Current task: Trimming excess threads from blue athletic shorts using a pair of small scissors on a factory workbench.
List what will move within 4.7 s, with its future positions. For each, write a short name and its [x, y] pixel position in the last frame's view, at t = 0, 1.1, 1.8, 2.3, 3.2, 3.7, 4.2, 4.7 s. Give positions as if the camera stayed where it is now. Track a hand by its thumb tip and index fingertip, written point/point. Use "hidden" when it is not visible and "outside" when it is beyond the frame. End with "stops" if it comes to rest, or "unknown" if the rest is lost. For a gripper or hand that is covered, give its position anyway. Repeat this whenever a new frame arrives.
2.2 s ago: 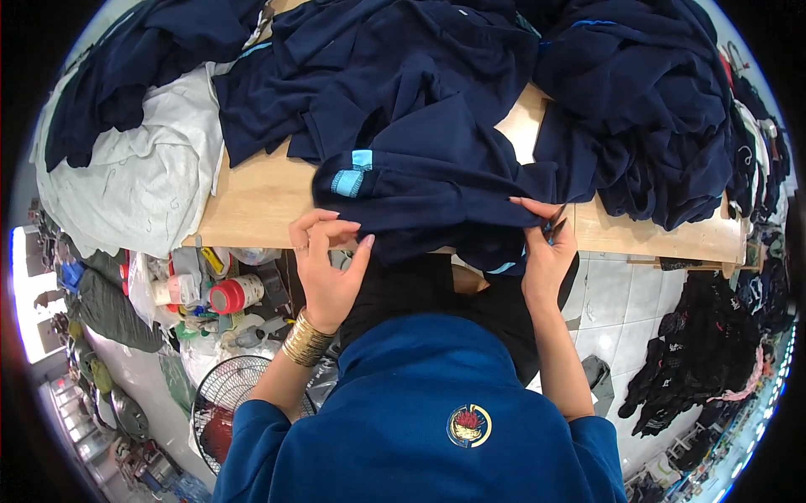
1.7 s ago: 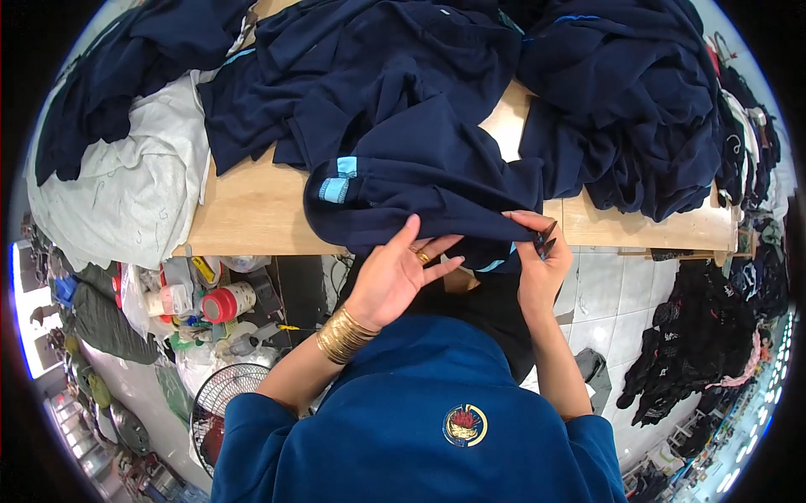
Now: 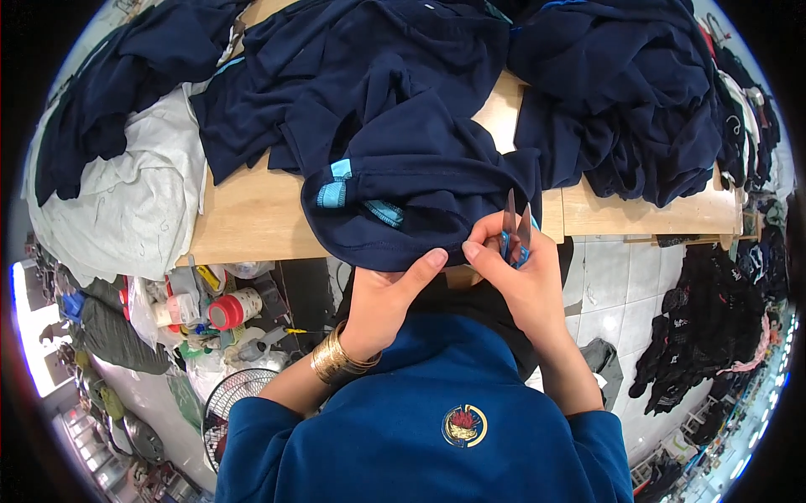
small blue-handled thread snips: [515, 233] [499, 252] [499, 257] [499, 256] [498, 253] [509, 245] [497, 252] [522, 234]
left hand: [435, 255]/[434, 226] [433, 247]/[441, 232] [435, 244]/[442, 230] [430, 244]/[439, 229] [431, 248]/[438, 224] [432, 249]/[435, 225] [435, 254]/[437, 236] [425, 261]/[428, 252]
right hand: [467, 247]/[475, 245] [480, 262]/[505, 237] [482, 269]/[506, 248] unknown

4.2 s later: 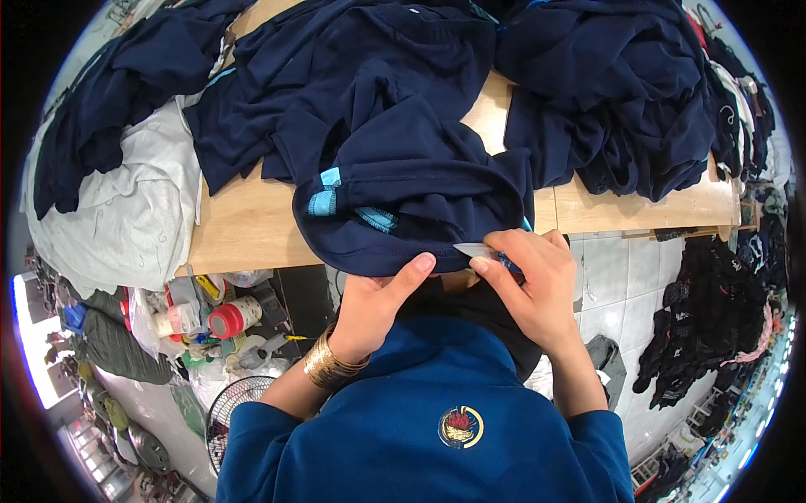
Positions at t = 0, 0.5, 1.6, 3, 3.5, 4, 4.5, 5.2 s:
small blue-handled thread snips: [487, 254] [512, 235] [595, 135] [477, 99] [643, 54] outside outside [655, 33]
navy shorts with light blue stripes: [413, 194] [409, 194] [445, 184] [365, 139] [362, 99] [418, 121] [383, 6] [403, 45]
left hand: [425, 257]/[427, 239] [417, 264]/[420, 255] [326, 175]/[311, 145] [235, 110]/[262, 81] [137, 108]/[162, 90] [390, 79]/outside unknown
right hand: [477, 260]/[493, 248] [492, 250]/[510, 225] [570, 134]/[562, 127] [457, 110]/[456, 77] [623, 80]/[624, 76] [508, 20]/[490, 11] [582, 5]/outside [638, 57]/[625, 45]

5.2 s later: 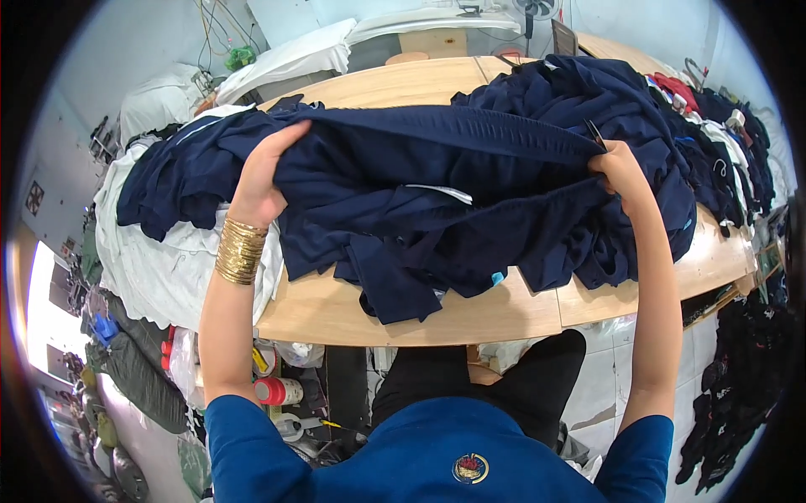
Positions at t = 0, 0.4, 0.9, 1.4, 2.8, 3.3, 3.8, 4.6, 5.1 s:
small blue-handled thread snips: [598, 140] [505, 122] [597, 118] [610, 144] [598, 176] [548, 224] [584, 253] [557, 290] [489, 296]
navy shorts with light blue stripes: [435, 195] [449, 226] [432, 168] [441, 201] [442, 237] [424, 267] [166, 123] hidden hidden
navy shorts with light blue stripes: [399, 165] [399, 165] [399, 165] [399, 165] [399, 165] [399, 165] [399, 165] [404, 228] [420, 183]
left hand: [302, 130]/[319, 124] [452, 169]/[450, 157] [293, 103]/[312, 98] [294, 123]/[306, 130] [345, 210]/[348, 212] [456, 233]/[460, 206] [128, 142]/[124, 145] [450, 196]/[455, 179] outside
right hand: [590, 166]/[580, 160] [515, 141]/[501, 132] [593, 140]/[583, 134] [591, 171]/[596, 166] [581, 208]/[569, 190] [511, 237]/[497, 193] [563, 257]/[558, 245] [537, 285]/[532, 284] [467, 290]/[476, 288]

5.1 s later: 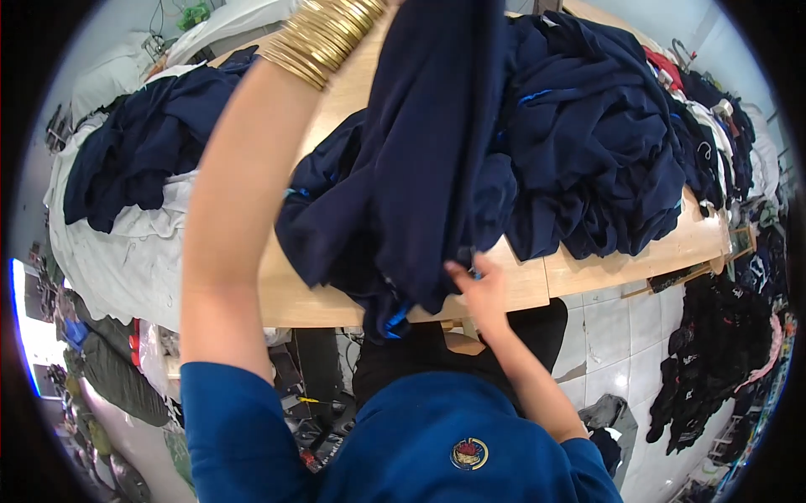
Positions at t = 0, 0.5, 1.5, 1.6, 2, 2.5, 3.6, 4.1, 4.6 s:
small blue-handled thread snips: [476, 270] [740, 222] [555, 304] [568, 288] [535, 257] [562, 244] [486, 316] [483, 329] [501, 270]
navy shorts with light blue stripes: [422, 151] [456, 108] [433, 239] [433, 239] [437, 242] [437, 238] [406, 232] [392, 230] [408, 245]
left hand: outside outside [420, 290]/[425, 275] [470, 332]/[476, 308] [474, 321]/[471, 305] [440, 291]/[447, 287] [396, 270]/[415, 257] [319, 247]/[333, 235] [458, 335]/[469, 336]
right hand: [452, 264]/[460, 260] [706, 194]/[709, 192] [540, 301]/[537, 290] [556, 285]/[555, 272] [533, 262]/[535, 243] [547, 245]/[546, 240] [462, 314]/[462, 297] [484, 324]/[480, 310] [475, 276]/[481, 280]

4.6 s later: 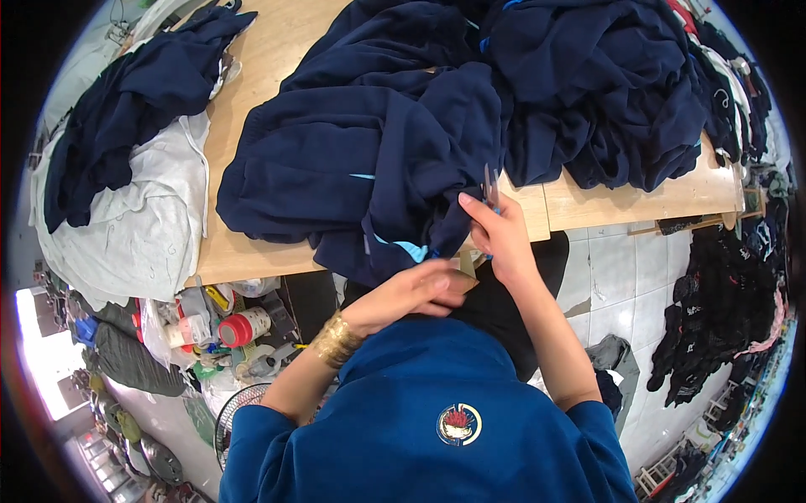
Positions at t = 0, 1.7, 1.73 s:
small blue-handled thread snips: [492, 196] [487, 234] [487, 233]
left hand: [441, 274]/[457, 273] [355, 215]/[414, 203] [354, 215]/[414, 203]
right hand: [461, 203]/[468, 207] [472, 246]/[486, 226] [473, 245]/[487, 226]

